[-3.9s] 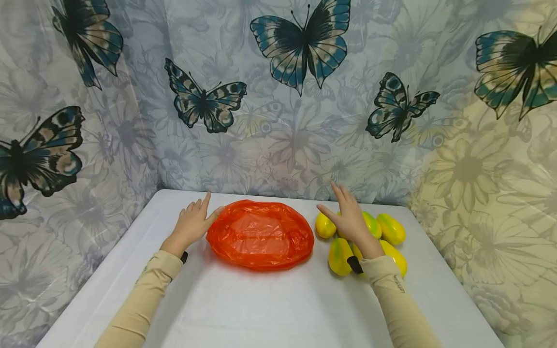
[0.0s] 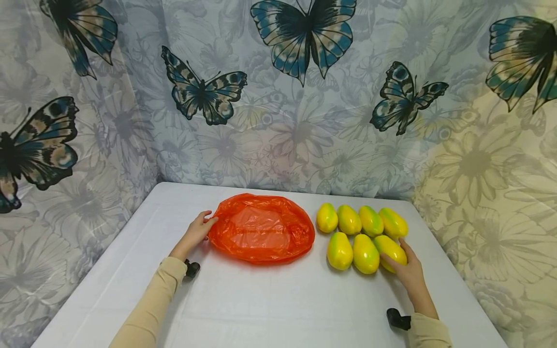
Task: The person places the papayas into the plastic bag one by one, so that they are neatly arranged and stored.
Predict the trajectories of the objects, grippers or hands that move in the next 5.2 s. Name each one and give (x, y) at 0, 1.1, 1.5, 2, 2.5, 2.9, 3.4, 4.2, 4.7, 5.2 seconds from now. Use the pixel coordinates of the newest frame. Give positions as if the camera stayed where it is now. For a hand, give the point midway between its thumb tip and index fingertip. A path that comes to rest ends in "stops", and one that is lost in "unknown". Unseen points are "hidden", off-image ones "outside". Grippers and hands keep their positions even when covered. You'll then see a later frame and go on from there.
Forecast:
yellow papaya: hidden (394, 253) (398, 250) (399, 241) (393, 226) (384, 217) (368, 207) (340, 198) (320, 198) (299, 197)

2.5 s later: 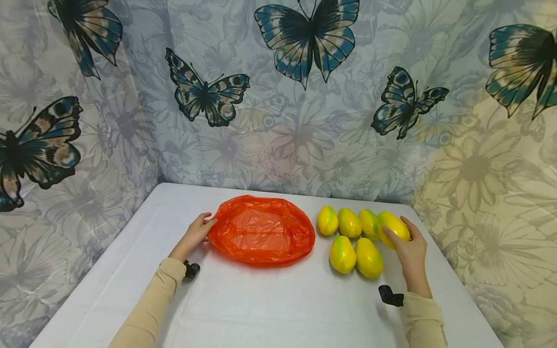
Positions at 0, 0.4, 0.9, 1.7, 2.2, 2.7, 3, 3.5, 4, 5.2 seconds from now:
yellow papaya: (394, 229) (385, 220) (370, 210) (342, 201) (322, 200) (301, 199) (289, 199) (271, 201) (260, 202) (238, 211)
right hand: (405, 222) (396, 213) (379, 202) (350, 194) (328, 194) (307, 194) (294, 194) (276, 195) (264, 197) (242, 205)

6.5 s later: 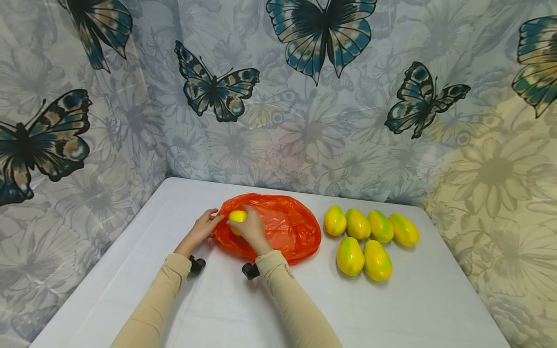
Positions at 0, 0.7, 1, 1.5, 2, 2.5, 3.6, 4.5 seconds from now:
right hand: (242, 214) (241, 215) (240, 215) (238, 217) (240, 219) (242, 215) (267, 204) (305, 201)

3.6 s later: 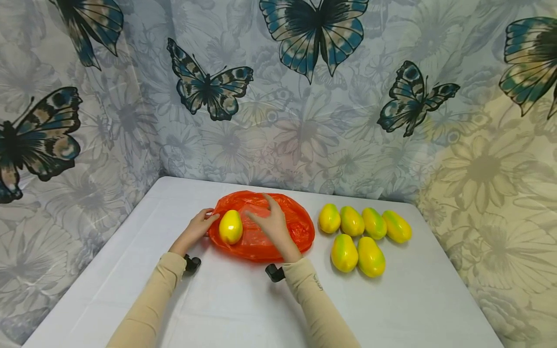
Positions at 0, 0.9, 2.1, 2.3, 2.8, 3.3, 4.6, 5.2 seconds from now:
right hand: (262, 202) (299, 199) (350, 212) (359, 216) (378, 228) (385, 240) (381, 245) (387, 242)

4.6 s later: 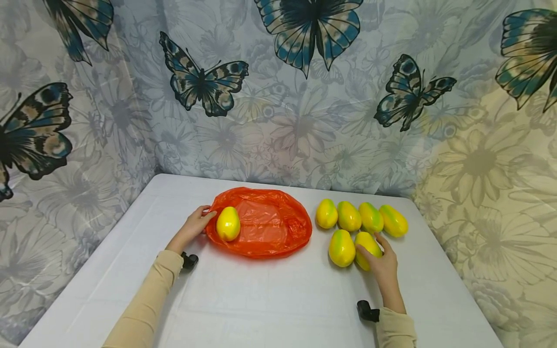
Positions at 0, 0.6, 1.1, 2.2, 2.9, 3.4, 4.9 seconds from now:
yellow papaya: (367, 251) (372, 248) (375, 243) (365, 223) (337, 211) (317, 203) (265, 192)
right hand: (378, 240) (384, 238) (387, 232) (374, 214) (345, 200) (324, 191) (269, 184)

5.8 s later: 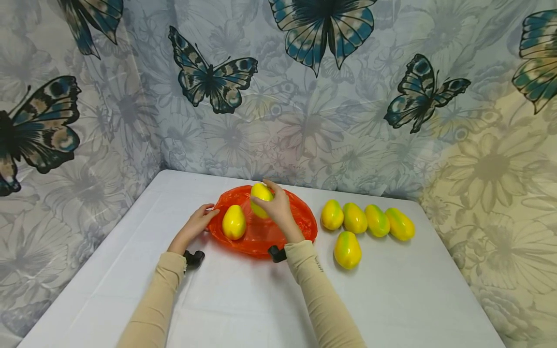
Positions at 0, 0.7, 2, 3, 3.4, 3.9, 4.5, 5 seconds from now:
yellow papaya: (262, 199) (256, 212) (251, 225) stops
right hand: (265, 188) (260, 201) (255, 215) (265, 206) (274, 203) (292, 202) (322, 211) (342, 221)

